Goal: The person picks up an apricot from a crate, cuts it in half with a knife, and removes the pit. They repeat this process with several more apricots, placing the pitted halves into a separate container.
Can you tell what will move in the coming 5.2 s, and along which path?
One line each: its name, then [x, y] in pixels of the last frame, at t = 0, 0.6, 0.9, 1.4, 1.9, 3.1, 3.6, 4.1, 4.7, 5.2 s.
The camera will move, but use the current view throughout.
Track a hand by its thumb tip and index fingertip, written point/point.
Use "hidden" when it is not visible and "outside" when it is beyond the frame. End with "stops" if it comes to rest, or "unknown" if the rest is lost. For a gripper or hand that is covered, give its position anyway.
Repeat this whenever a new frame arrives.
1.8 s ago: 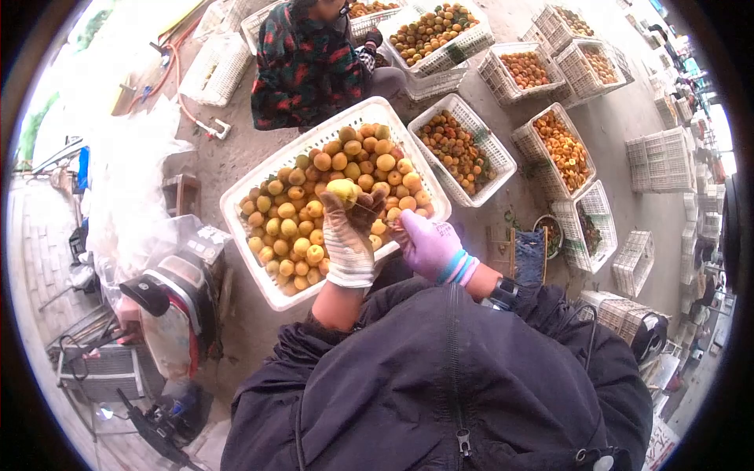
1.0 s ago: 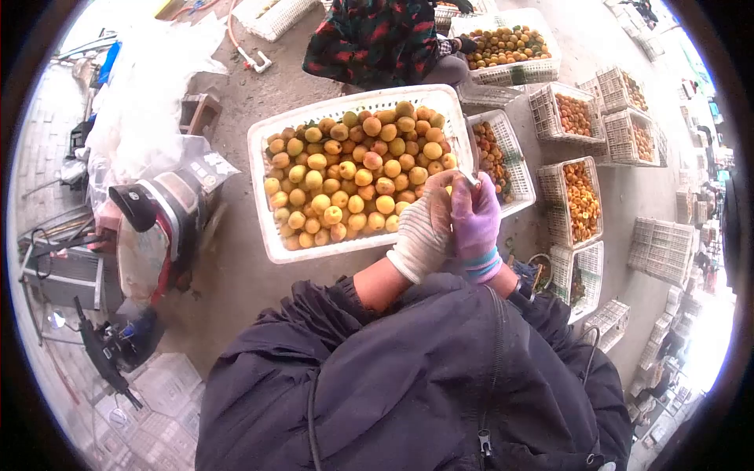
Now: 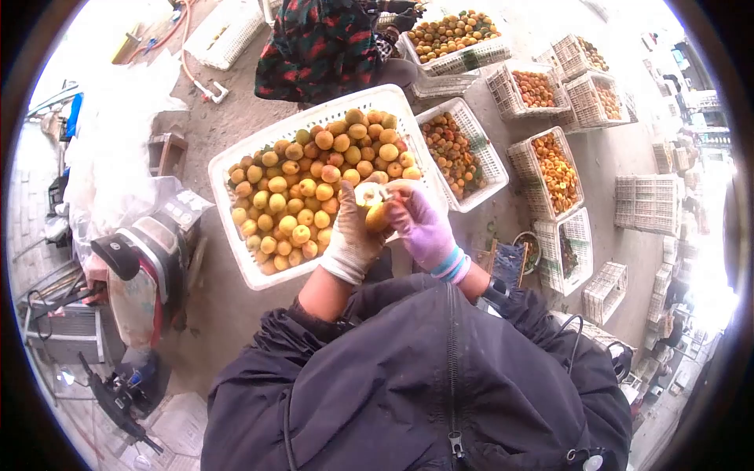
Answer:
curved knife with red handle: [397, 198] [474, 163] [463, 183] [456, 155] [373, 203] [427, 176] [470, 170] [522, 203] [555, 192] [520, 189]
yellow apricot: [375, 205] [387, 214] [389, 219] [382, 222] [367, 215] [402, 192] [457, 175] [509, 208] hidden hidden
left hand: [344, 173]/[380, 173] [361, 177]/[399, 184] [362, 179]/[402, 192] [361, 180]/[400, 195] [351, 166]/[378, 167] [389, 164]/[402, 149] [461, 179]/[449, 182] [523, 211]/[518, 210] [418, 213]/[412, 199] [380, 178]/[381, 166]
right hand: [393, 202]/[393, 181] [455, 141]/[437, 168] [430, 163]/[429, 189] [449, 136]/[453, 176] [377, 203]/[372, 182] [414, 177]/[408, 169] [463, 182]/[464, 164] [519, 200]/[513, 202] [563, 176]/[555, 179] [526, 194]/[512, 193]

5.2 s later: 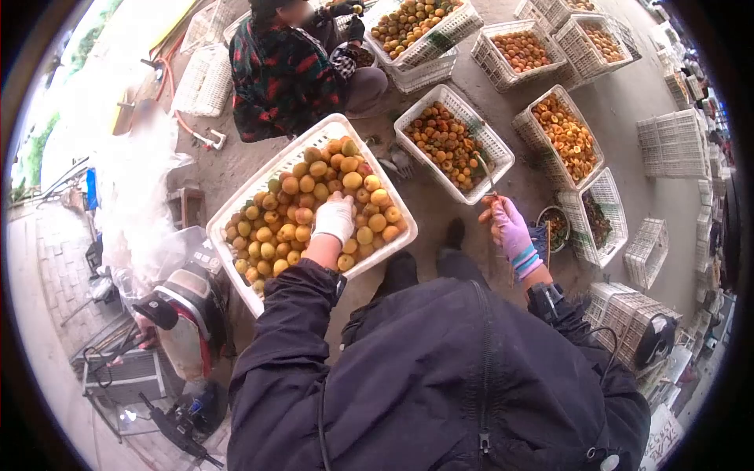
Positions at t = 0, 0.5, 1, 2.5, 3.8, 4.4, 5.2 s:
curved knife with red handle: [492, 192] [375, 211] [420, 218] [354, 205] [338, 261] [342, 256] [332, 253]
yellow apricot: hidden [346, 218] [399, 234] [339, 246] [313, 246] [320, 246] [303, 245]
left hand: [350, 209]/[349, 197] [346, 232]/[344, 196] [398, 255]/[390, 214] [351, 243]/[351, 228] [319, 252]/[312, 223] [315, 249]/[319, 222] [290, 243]/[325, 232]
right hand: [498, 197]/[486, 197] [385, 214]/[374, 216] [418, 218]/[413, 216] [359, 207]/[348, 211] [341, 266]/[352, 258] [341, 260]/[356, 255] [341, 257]/[348, 251]

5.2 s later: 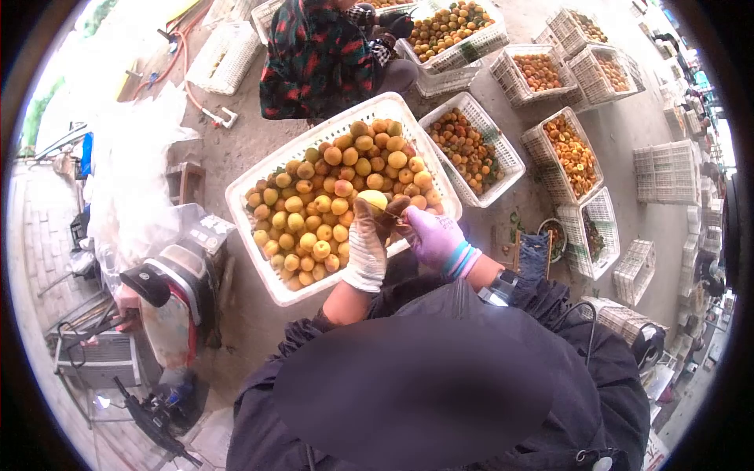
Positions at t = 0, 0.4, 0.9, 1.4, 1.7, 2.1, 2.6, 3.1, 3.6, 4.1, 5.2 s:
curved knife with red handle: [396, 217] [432, 207] [396, 209] [410, 191] [418, 191] [390, 213] [442, 170] [450, 172] [402, 183] [437, 185] [563, 181]
yellow apricot: [372, 203] [381, 205] [394, 211] [394, 217] [391, 218] [382, 221] [385, 224] [391, 227] [364, 212] [416, 197] hidden
left hand: [364, 195]/[392, 193] [378, 200]/[386, 188] [376, 199]/[399, 191] [380, 194]/[400, 193] [389, 208]/[385, 198] [363, 192]/[396, 191] [363, 193]/[399, 198] [368, 198]/[403, 203] [352, 187]/[374, 189] [434, 210]/[423, 175] [393, 187]/[381, 176]
right hand: [407, 221]/[413, 216] [428, 213]/[428, 201] [394, 215]/[396, 199] [404, 209]/[398, 196] [415, 201]/[404, 199] [394, 219]/[394, 197] [426, 160]/[413, 174] [435, 155]/[423, 183] [388, 179]/[389, 187] [423, 175]/[401, 180] [580, 161]/[567, 163]

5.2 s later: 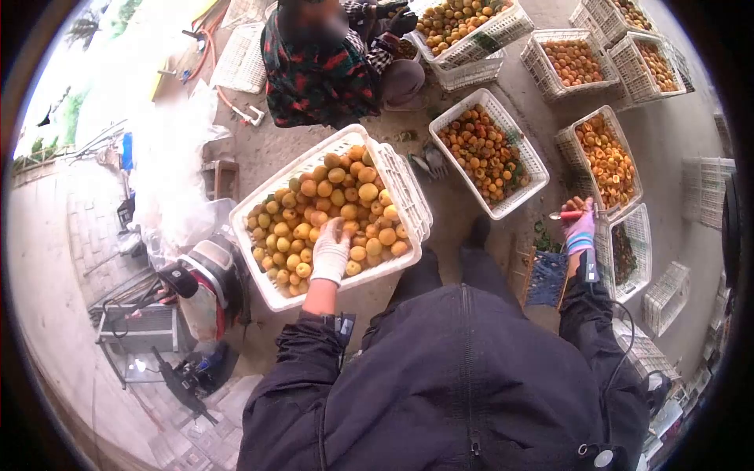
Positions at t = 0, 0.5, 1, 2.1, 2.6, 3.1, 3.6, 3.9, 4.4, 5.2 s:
curved knife with red handle: [570, 214] [447, 228] [340, 254] [334, 263] [329, 266] [325, 265] [344, 258] [308, 256] [303, 286] [310, 254]
yellow apricot: hidden [368, 198] [312, 232] [310, 252] [300, 255] [298, 255] [288, 244] [302, 263] [306, 283] [307, 254]
left hand: [353, 226]/[345, 213] [374, 197]/[363, 178] [317, 239]/[311, 213] [311, 257]/[311, 230] [307, 262]/[303, 230] [286, 253]/[314, 242] [275, 240]/[302, 232] [289, 271]/[311, 238] [307, 257]/[337, 252] [292, 242]/[320, 235]
right hand: [595, 192]/[579, 192] [450, 233]/[447, 230] [338, 255]/[353, 252] [333, 267]/[348, 265] [328, 269]/[344, 265] [325, 269]/[336, 263] [334, 270]/[349, 258] [302, 266]/[314, 249] [304, 285]/[304, 270] [314, 271]/[320, 252]

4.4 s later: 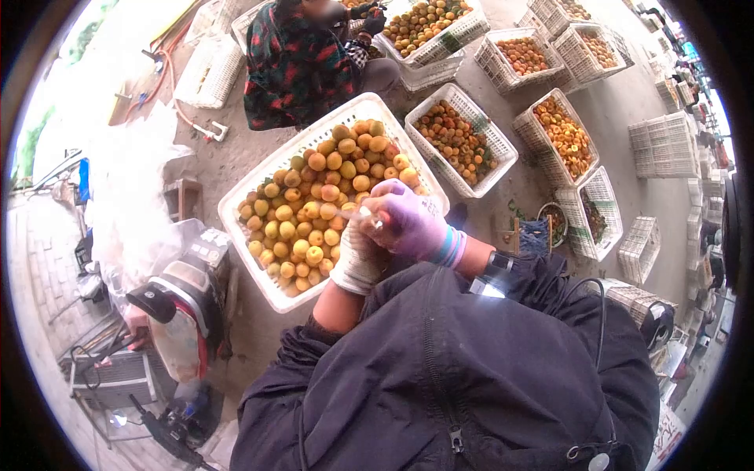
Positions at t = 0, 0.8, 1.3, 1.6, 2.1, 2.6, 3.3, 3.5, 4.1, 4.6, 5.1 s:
curved knife with red handle: [372, 219] [361, 195] [378, 174] [437, 133] [432, 147] [422, 129] [411, 139] [372, 171] [395, 173] [511, 171] [534, 178]
yellow apricot: [368, 224] [355, 199] [379, 212] [368, 202] [371, 201] [361, 197] [336, 194] [348, 198] [368, 193] [488, 182] hidden
left hand: [363, 195]/[392, 189] [336, 186]/[367, 178] [364, 195]/[379, 188] [369, 197]/[370, 183] [371, 190]/[373, 179] [363, 189]/[359, 174] [339, 188]/[329, 172] [363, 196]/[345, 174] [374, 190]/[359, 166] [400, 194]/[393, 176] [404, 233]/[393, 223]
right hand: [373, 218]/[373, 198] [369, 214]/[373, 192] [381, 190]/[377, 169] [409, 139]/[406, 147] [404, 127]/[391, 160] [396, 114]/[386, 147] [392, 132]/[393, 159] [361, 178]/[360, 186] [381, 172]/[369, 172] [504, 168]/[490, 165] [595, 133]/[586, 136]

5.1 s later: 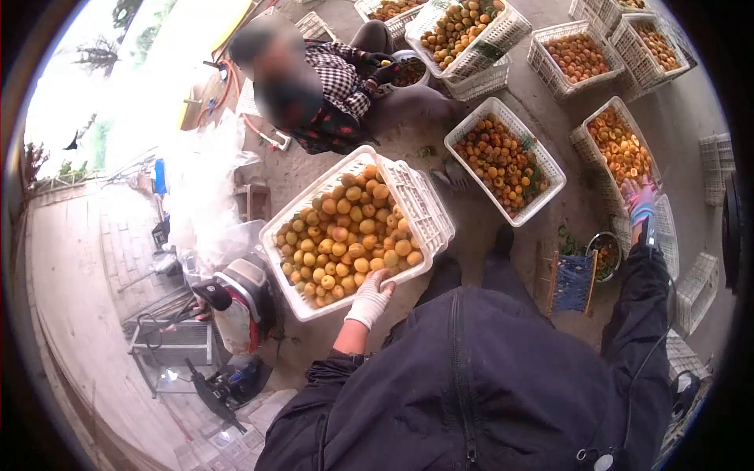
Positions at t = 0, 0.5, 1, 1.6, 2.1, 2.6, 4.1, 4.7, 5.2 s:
curved knife with red handle: [537, 238] [567, 241] [510, 252] [346, 242] [330, 258] [336, 263] [352, 269] [329, 272] [336, 258]
yellow apricot: hidden hidden [332, 209] [312, 238] [307, 245] [312, 247] [323, 260] [300, 262] [332, 271]
left hand: [392, 278]/[386, 267] [332, 210]/[322, 200] [339, 207]/[327, 196] [310, 241]/[308, 216] [311, 252]/[306, 224] [320, 254]/[309, 226] [316, 260]/[316, 238] [284, 261]/[312, 249] [322, 268]/[339, 254]
right hand: [644, 169]/[634, 171] [563, 235]/[560, 240] [514, 250]/[507, 250] [347, 250]/[359, 239] [333, 266]/[343, 257] [341, 270]/[346, 258] [357, 274]/[362, 264] [336, 276]/[336, 269] [328, 270]/[343, 254]

